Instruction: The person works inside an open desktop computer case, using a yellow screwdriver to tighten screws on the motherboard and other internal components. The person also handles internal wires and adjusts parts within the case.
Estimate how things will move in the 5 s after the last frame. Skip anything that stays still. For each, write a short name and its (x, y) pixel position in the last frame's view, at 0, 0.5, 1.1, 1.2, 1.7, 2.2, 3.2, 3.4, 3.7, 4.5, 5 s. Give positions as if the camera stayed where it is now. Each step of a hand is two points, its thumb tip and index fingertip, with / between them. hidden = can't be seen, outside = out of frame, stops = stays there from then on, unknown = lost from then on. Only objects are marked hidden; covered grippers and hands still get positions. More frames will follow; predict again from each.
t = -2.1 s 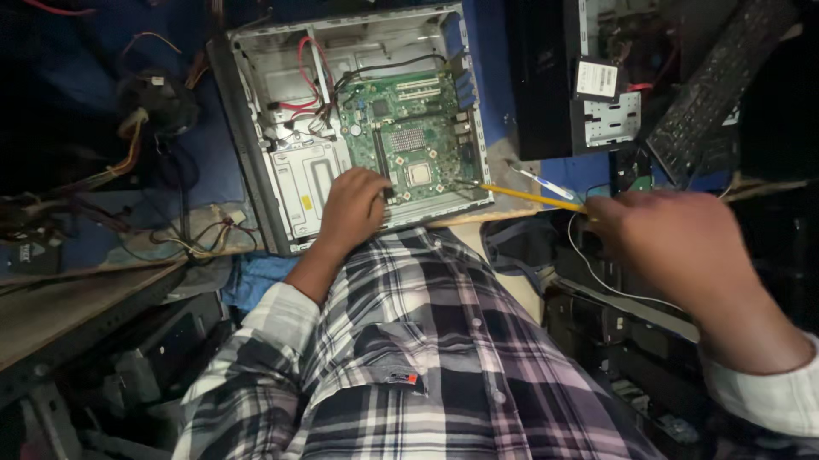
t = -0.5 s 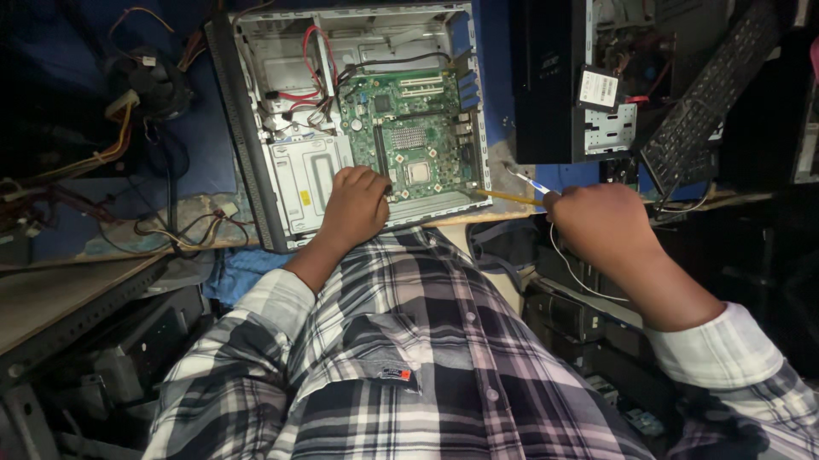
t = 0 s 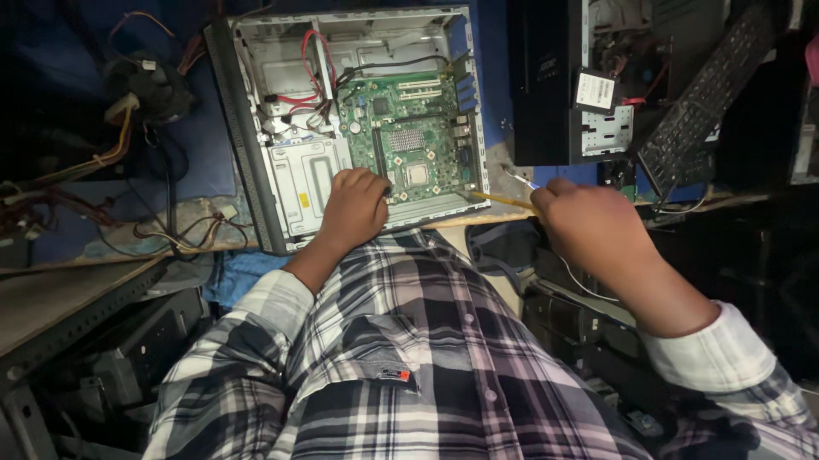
yellow screwdriver: (516, 202) (519, 195) (554, 204) (559, 206) (568, 217) (568, 223) (575, 216) (582, 223) (575, 220) (574, 214) (574, 210)
left hand: (381, 200)/(386, 187) (512, 236)/(516, 202) (546, 209)/(560, 166) (551, 225)/(566, 181) (554, 222)/(577, 163) (552, 227)/(567, 174) (554, 220)/(560, 180) (562, 234)/(569, 180) (561, 232)/(567, 205) (543, 215)/(553, 201) (547, 220)/(557, 195)
right hand: (553, 213)/(548, 206) (533, 169)/(553, 150) (579, 220)/(572, 195) (564, 228)/(569, 200) (583, 238)/(582, 206) (589, 246)/(579, 217) (567, 235)/(579, 205) (596, 246)/(588, 226) (557, 229)/(582, 209) (595, 240)/(587, 221) (567, 223)/(591, 205)

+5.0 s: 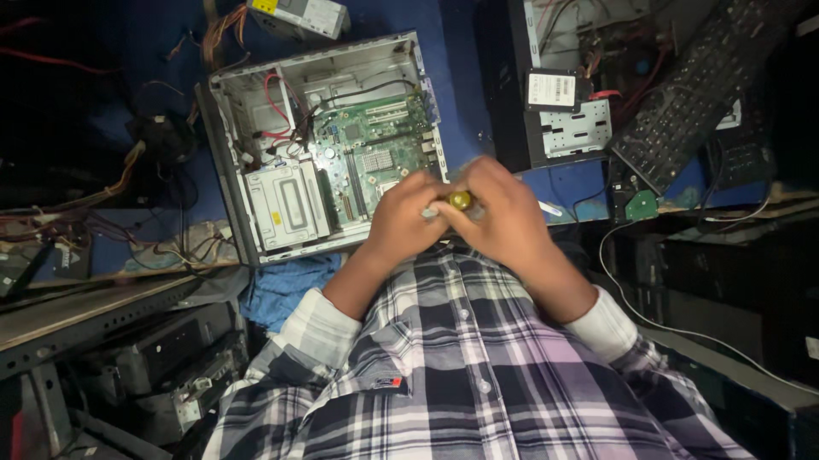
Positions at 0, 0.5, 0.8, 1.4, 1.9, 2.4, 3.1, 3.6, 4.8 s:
yellow screwdriver: (458, 199) (450, 206) (451, 207) (449, 206) (443, 212) (549, 215) (569, 214) (569, 215) (453, 181)
left hand: (449, 213)/(453, 188) (457, 216)/(450, 195) (454, 215)/(451, 195) (439, 215)/(458, 193) (441, 223)/(452, 201) (415, 177)/(421, 163) (485, 145)/(487, 142) (484, 142)/(490, 142) (340, 130)/(332, 113)
right hand: (436, 210)/(455, 190) (430, 218)/(458, 198) (442, 229)/(445, 194) (443, 212)/(447, 191) (431, 224)/(438, 198) (618, 217)/(628, 210) (611, 315)/(597, 278) (610, 314)/(601, 280) (505, 239)/(499, 216)

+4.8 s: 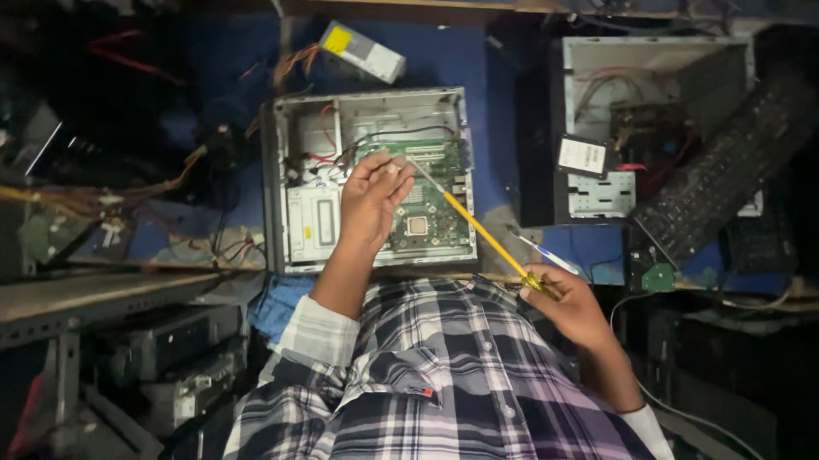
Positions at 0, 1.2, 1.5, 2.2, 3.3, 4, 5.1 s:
yellow screwdriver: (484, 233) (421, 245) (389, 231) (356, 238) (319, 246) (319, 247) (321, 239)
left hand: (391, 173)/(386, 158) (327, 192)/(322, 190) (300, 183)/(298, 172) (334, 208)/(341, 200) (270, 220)/(265, 211) (269, 219)/(266, 213) (310, 256)/(315, 230)
right hand: (526, 295)/(523, 272) (477, 289)/(463, 285) (449, 278)/(448, 260) (397, 277)/(409, 255) (341, 268)/(334, 249) (337, 269)/(333, 249) (291, 255)/(312, 233)

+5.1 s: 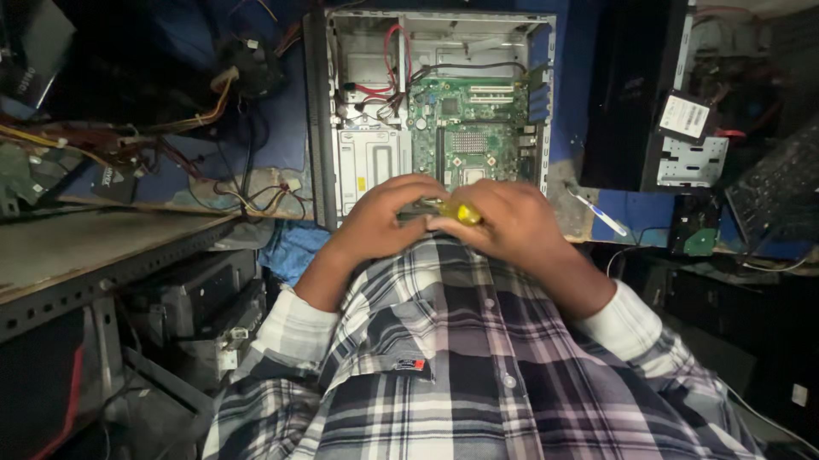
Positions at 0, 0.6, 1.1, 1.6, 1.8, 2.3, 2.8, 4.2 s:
yellow screwdriver: (458, 211) (447, 208) (447, 210) (447, 211) (446, 211) hidden hidden (432, 209)
right hand: (433, 230)/(458, 205) (424, 226)/(442, 197) (423, 228)/(442, 199) (423, 230)/(441, 199) (421, 229)/(441, 198) (435, 235)/(419, 213) (429, 236)/(429, 206) (426, 233)/(430, 201)

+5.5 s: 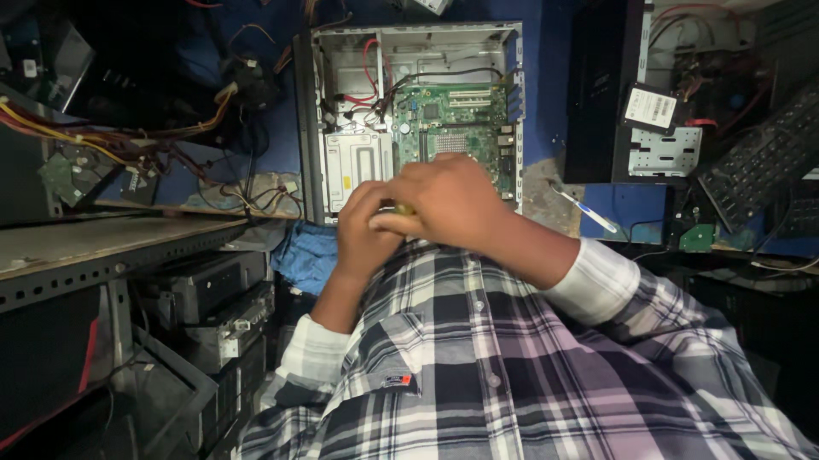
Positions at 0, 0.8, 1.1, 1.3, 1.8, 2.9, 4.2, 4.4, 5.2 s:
yellow screwdriver: (402, 207) hidden hidden hidden (384, 201) (511, 202) (623, 261) (601, 233) (522, 197)
left hand: (405, 216)/(396, 192) (401, 219)/(380, 161) (409, 213)/(394, 180) (395, 206)/(387, 191) (387, 212)/(394, 190) (480, 191)/(488, 185) (595, 160)/(596, 157) (560, 136)/(564, 134) (450, 126)/(459, 120)
right hand: (383, 227)/(393, 197) (395, 234)/(379, 212) (389, 226)/(376, 196) (384, 226)/(377, 195) (383, 221)/(381, 191) (570, 255)/(579, 215) (611, 308)/(610, 331) (606, 286)/(609, 303) (557, 250)/(563, 246)

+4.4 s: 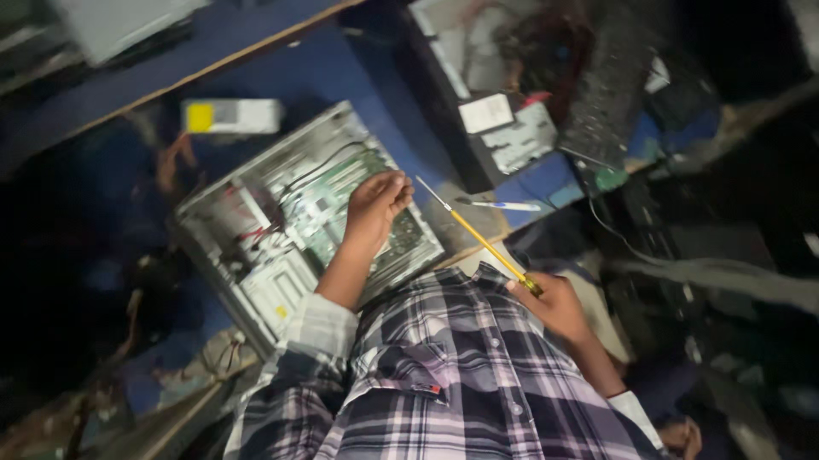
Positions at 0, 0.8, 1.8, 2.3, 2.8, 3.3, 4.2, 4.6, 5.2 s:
yellow screwdriver: (482, 240) (394, 256) (356, 268) (325, 268) (292, 267) (246, 301) (181, 293) (183, 289) (185, 284)
left hand: (397, 183)/(401, 178) (292, 242)/(298, 230) (247, 263)/(255, 250) (242, 274)/(247, 256) (233, 275)/(236, 265) (247, 294)/(246, 286) (253, 293)/(251, 285) stops
right hand: (510, 287)/(525, 297) (447, 286)/(451, 277) (410, 296)/(413, 291) (384, 296)/(377, 278) (361, 282)/(343, 258) (289, 312)/(272, 297) (193, 301)/(169, 277) (193, 296)/(173, 275) (193, 292)/(173, 271)

